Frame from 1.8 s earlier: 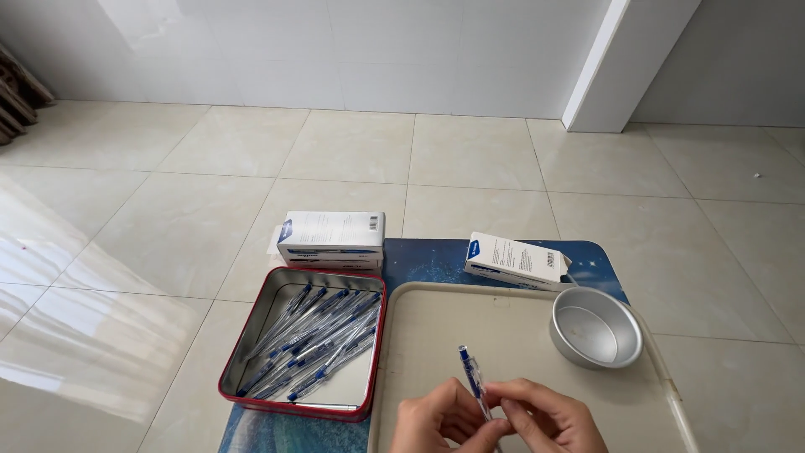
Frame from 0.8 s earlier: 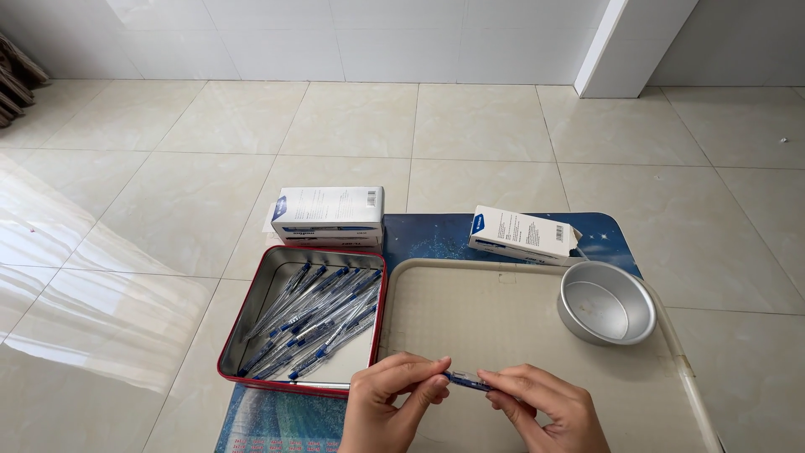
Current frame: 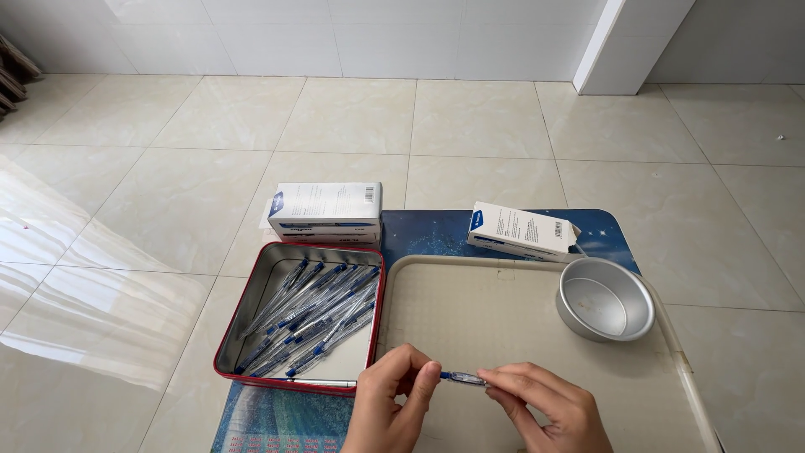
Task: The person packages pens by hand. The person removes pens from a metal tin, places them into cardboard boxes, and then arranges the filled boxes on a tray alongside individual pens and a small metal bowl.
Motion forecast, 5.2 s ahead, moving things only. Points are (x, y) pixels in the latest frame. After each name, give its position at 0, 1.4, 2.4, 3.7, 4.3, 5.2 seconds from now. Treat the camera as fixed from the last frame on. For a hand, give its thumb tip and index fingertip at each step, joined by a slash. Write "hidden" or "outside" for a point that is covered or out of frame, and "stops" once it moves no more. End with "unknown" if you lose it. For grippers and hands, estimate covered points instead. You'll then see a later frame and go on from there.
clear ballpoint pen (barrel): (483, 381) (497, 393) (490, 376) (522, 407) (533, 384) (622, 368)
blue pen clicker: (448, 375) (396, 283) stops
thin pen ink refill: hidden hidden hidden hidden (478, 411) (456, 401)
left hand: (437, 363)/(433, 385) (480, 413)/(482, 375) (471, 419)/(468, 411) (454, 403)/(455, 389) (465, 423)/(468, 415) (435, 409)/(439, 408)
right hand: (487, 395)/(475, 372) (502, 449)/(506, 395) (512, 403)/(478, 376) (517, 395)/(550, 347) (550, 376)/(544, 374) (590, 361)/(584, 365)

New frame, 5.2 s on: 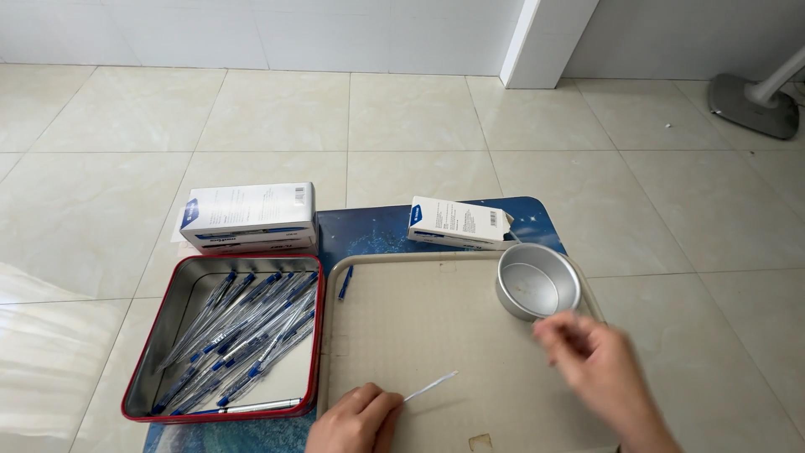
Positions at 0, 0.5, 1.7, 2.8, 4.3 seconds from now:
clear ballpoint pen (barrel): (566, 337) (587, 311) hidden (589, 377) (589, 377)
clear ballpoint pen (barrel): hidden hidden (267, 348) (453, 377) (451, 373)
blue pen clicker: hidden hidden hidden (425, 378) (379, 275)
thin pen ink refill: (418, 393) (388, 410) (382, 445) stops
left hand: (397, 405)/(401, 403) (368, 427)/(374, 413) (279, 360)/(261, 361) (417, 381)/(418, 368) (374, 319)/(387, 317)
right hand: (538, 335)/(533, 339) (564, 323)/(557, 314) unknown

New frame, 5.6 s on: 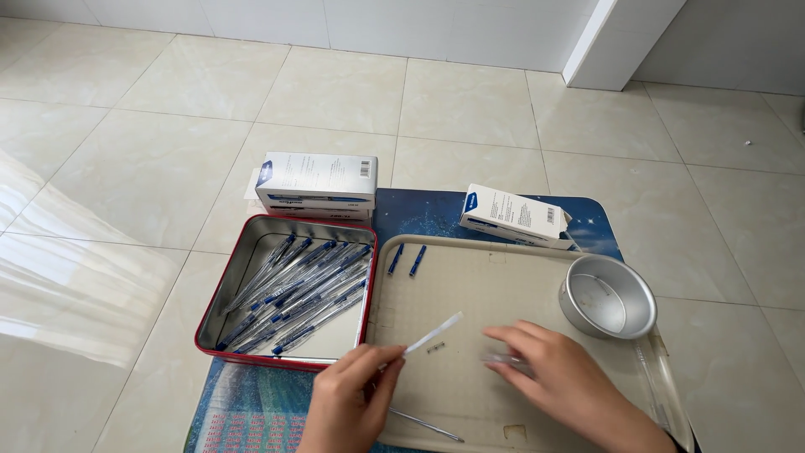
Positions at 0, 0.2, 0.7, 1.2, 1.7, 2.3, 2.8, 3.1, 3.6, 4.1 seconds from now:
clear ballpoint pen (barrel): (506, 360) (441, 352) (583, 300) (616, 379) (639, 364) (650, 380) stops
clear ballpoint pen (barrel): hidden hidden hidden hidden (339, 306) (338, 266) (469, 384) (493, 366) stops
blue pen clicker: hidden hidden hidden hidden hidden hidden (439, 390) (461, 366) (468, 365) (468, 365)
thin pen ink refill: (421, 341) (415, 341) (425, 384) (422, 389) (432, 387) stops
left hand: (400, 364)/(406, 355) (393, 363)/(401, 356) (385, 383)/(400, 377) (391, 409)/(401, 393) (331, 327)/(330, 320) (324, 293)/(321, 299) (481, 390)/(471, 366) (452, 370)/(449, 358) (458, 373)/(460, 359) (457, 371)/(460, 360)
right hand: (491, 366)/(482, 335) (445, 355)/(443, 343) (587, 309)/(585, 312) (627, 398)/(616, 368) (628, 366)/(648, 347) (510, 363)/(508, 339) (491, 390)/(481, 362) (502, 377)/(494, 347) (496, 380)/(498, 354) (497, 380)/(499, 358)

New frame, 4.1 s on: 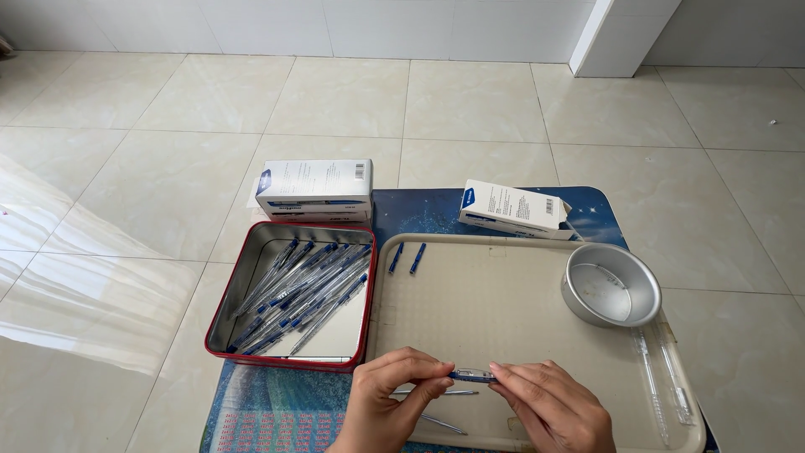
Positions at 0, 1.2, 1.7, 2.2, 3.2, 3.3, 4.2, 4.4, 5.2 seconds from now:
clear ballpoint pen (barrel): (489, 376) (493, 369) (499, 371) (503, 373) (596, 339) (617, 309) (650, 379) stops
clear ballpoint pen (barrel): hidden hidden hidden hidden hidden hidden hidden (324, 315) (453, 377)
blue pen clicker: (460, 375) (447, 366) (406, 285) (399, 267) stops
thin pen ink refill: hidden hidden (463, 365) (471, 376) (435, 377) (431, 384) (437, 393) stops
left hand: (451, 381)/(453, 370) (427, 360)/(430, 369) (402, 319)/(408, 316) (468, 384)/(477, 369) (394, 392)/(413, 376) (388, 399)/(407, 382) (350, 373)/(367, 359) (320, 325)/(309, 330) (466, 383)/(454, 383)
right hand: (494, 388)/(494, 366) (493, 381)/(492, 362) (500, 385)/(497, 369) (527, 388)/(510, 372) (588, 358)/(574, 319) (628, 334)/(613, 310) (661, 342)/(673, 349) (616, 336)/(625, 332) (471, 393)/(466, 363)

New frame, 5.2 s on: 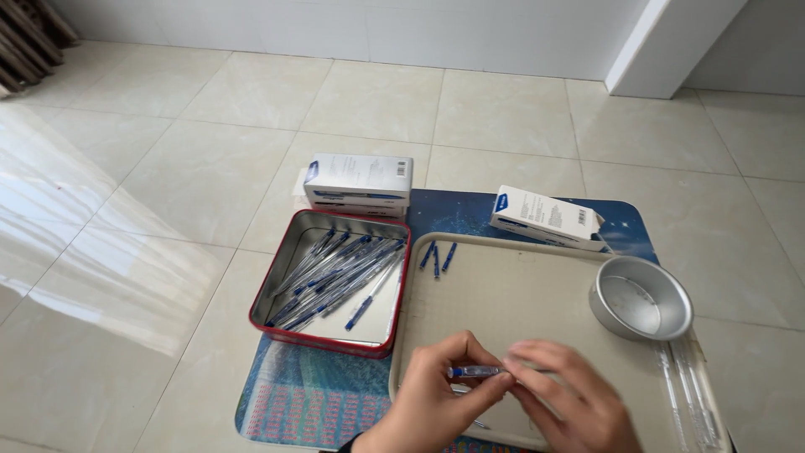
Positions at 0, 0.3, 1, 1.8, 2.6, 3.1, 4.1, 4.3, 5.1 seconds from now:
clear ballpoint pen (barrel): (493, 371) (525, 366) (535, 365) (547, 365) (518, 371) (529, 379) (682, 360) (676, 346) (708, 389)
clear ballpoint pen (barrel): (374, 294) (374, 294) (374, 294) (374, 294) (374, 294) (374, 294) (374, 294) (374, 294) (408, 286)
blue pen clicker: (460, 372) (483, 361) (483, 364) (439, 268) stops
thin pen ink refill: hidden hidden hidden (486, 351) (480, 369) (479, 370) (461, 364) (458, 355) (486, 358)
left hand: (506, 378)/(494, 377) (484, 367)/(483, 352) (478, 366)/(475, 368) (432, 302)/(440, 298) (457, 374)/(465, 370) (447, 377)/(465, 367) (435, 367)/(447, 358) (438, 358)/(441, 351) (402, 301)/(391, 299)
right hand: (509, 389)/(508, 359) (515, 380)/(508, 355) (510, 381)/(507, 359) (520, 374)/(517, 357) (559, 377)/(539, 360) (519, 377)/(510, 365) (645, 377)/(657, 382) (634, 362)/(653, 373) (564, 350)/(567, 353)

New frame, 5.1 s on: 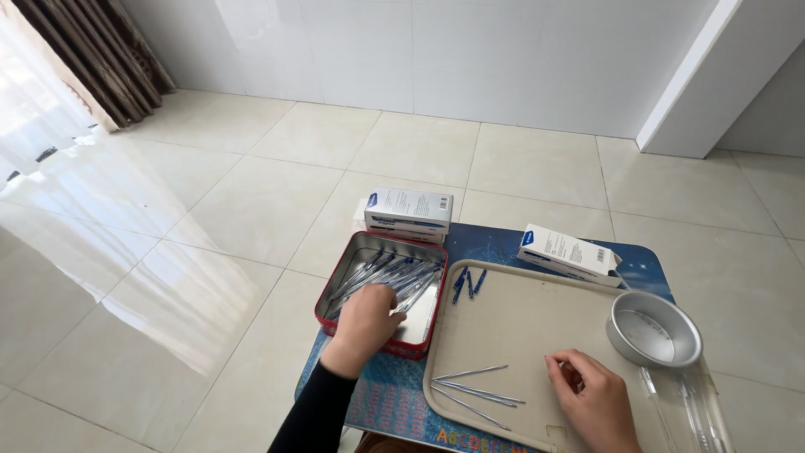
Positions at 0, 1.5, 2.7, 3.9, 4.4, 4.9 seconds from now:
clear ballpoint pen (barrel): (405, 302) (501, 333) (505, 330) (514, 327) (543, 317) (520, 343)
blue pen clicker: hidden (475, 327) (485, 324) (445, 281) stops
thin pen ink refill: hidden hidden hidden (490, 326) (471, 334) (487, 345)
left hand: (399, 316)/(389, 313) (491, 334)/(488, 323) (475, 322)/(479, 321) (455, 316)/(481, 300) (471, 340)/(478, 336) (478, 350)/(482, 339)
right hand: (549, 365)/(552, 369) (500, 342)/(496, 326) (506, 341)/(502, 324) (524, 331)/(512, 325) (557, 324)/(543, 314) (504, 341)/(527, 354)

